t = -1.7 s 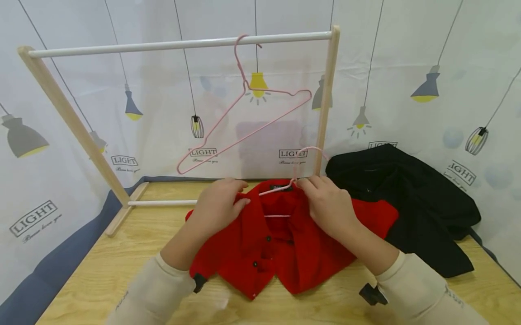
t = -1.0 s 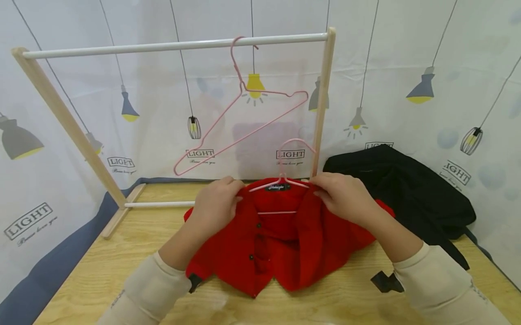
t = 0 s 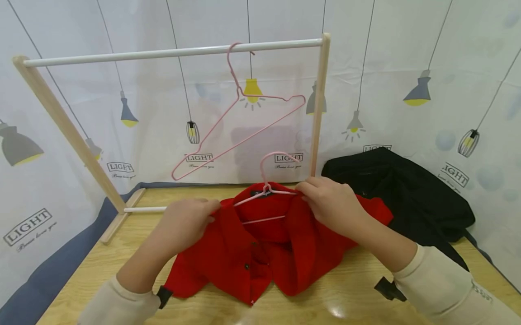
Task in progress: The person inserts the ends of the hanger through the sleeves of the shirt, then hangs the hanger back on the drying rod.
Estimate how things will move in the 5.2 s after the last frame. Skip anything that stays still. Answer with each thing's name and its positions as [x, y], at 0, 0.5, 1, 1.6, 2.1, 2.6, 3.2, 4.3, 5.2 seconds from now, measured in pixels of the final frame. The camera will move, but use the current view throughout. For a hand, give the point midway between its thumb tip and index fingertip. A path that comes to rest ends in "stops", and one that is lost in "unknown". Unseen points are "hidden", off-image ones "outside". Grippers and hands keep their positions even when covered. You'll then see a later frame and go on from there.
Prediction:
red shirt: [269, 244] [258, 244] [242, 248] [224, 253] [211, 253] [200, 248] [189, 236] [156, 197] [146, 187]
pink wire hanger: [267, 193] [242, 195] [209, 203] [180, 208] [167, 212] [155, 203] [149, 186] [119, 131] [110, 113]
left hand: [215, 216] [194, 218] [170, 222] [145, 229] [132, 235] [123, 234] [116, 220] [83, 167] [70, 150]
right hand: [297, 194] [306, 186] [323, 170] [320, 159] [311, 152] [307, 156] stops

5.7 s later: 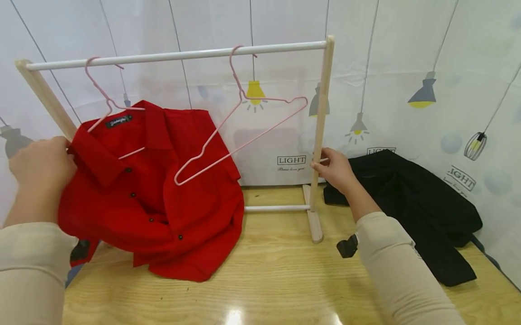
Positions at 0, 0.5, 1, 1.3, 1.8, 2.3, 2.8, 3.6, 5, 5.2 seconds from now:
black shirt: [414, 201] [414, 201] [414, 201] [414, 201] [414, 201] [414, 201] [414, 201] [414, 201] [400, 218] [400, 222]
left hand: [76, 155] [75, 162] [132, 187] [161, 201] [213, 220] [262, 227] [295, 221] [328, 209] [335, 206] [333, 201]
right hand: [311, 159] [312, 160] [318, 165] [325, 176] [337, 196] [359, 210] [385, 217] [417, 213] [415, 233] [416, 235]

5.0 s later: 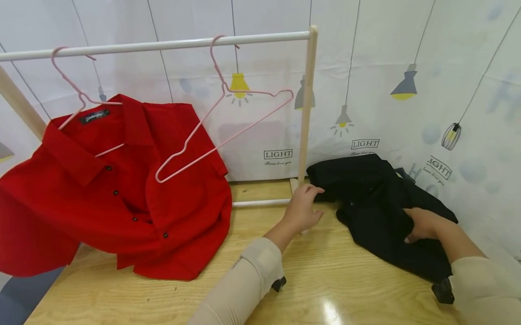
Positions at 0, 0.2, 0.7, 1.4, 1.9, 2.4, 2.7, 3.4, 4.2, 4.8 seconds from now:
black shirt: [383, 209] [382, 213] [385, 221] [381, 224] [367, 224] [365, 225] [365, 226] [356, 223] [351, 221] [339, 224]
left hand: [321, 199] [320, 194] [331, 197] [363, 216] [347, 241] [319, 220] [308, 202] [313, 204] [312, 200] [302, 201]
right hand: [398, 222] [399, 225] [399, 232] [392, 230] [373, 228] [370, 225] [388, 223] [375, 223] [374, 216] [364, 216]

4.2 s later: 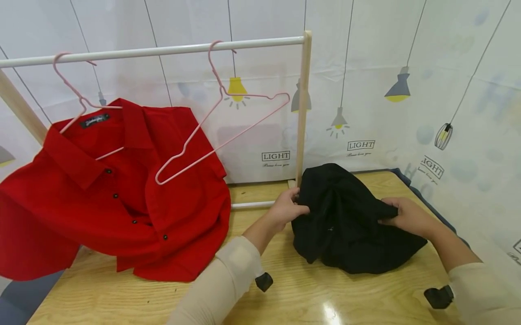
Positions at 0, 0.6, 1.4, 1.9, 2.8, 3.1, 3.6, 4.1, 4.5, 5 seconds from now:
black shirt: [348, 219] [336, 222] [312, 235] [290, 231] [278, 219] [278, 221] stops
left hand: [309, 201] [299, 201] [272, 213] [245, 210] [228, 206] [228, 210] [223, 210] [223, 217] [231, 228] [228, 230]
right hand: [370, 215] [361, 215] [342, 219] [327, 215] [314, 207] [315, 207] [319, 207] [323, 204] [304, 213] [275, 237]

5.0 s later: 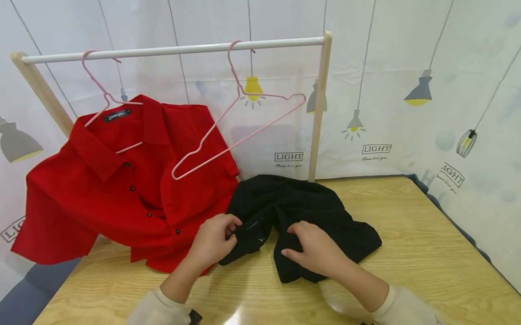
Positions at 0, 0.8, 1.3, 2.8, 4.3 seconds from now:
black shirt: [293, 221] [290, 219] [292, 219] [298, 233] [302, 236]
left hand: [239, 228] [230, 209] [222, 210] [234, 200] [237, 199]
right hand: [286, 238] [307, 218] [337, 191] [341, 200] [340, 205]

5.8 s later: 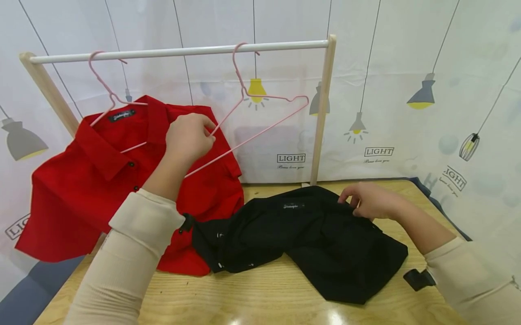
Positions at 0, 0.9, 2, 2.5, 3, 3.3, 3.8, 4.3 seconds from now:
pink wire hanger: [245, 109] [243, 101] [218, 153] [220, 175] [234, 203] [242, 218] [253, 221] [260, 222]
left hand: [216, 135] [215, 135] [193, 185] [192, 204] [200, 226] [206, 238] [218, 239] [223, 240]

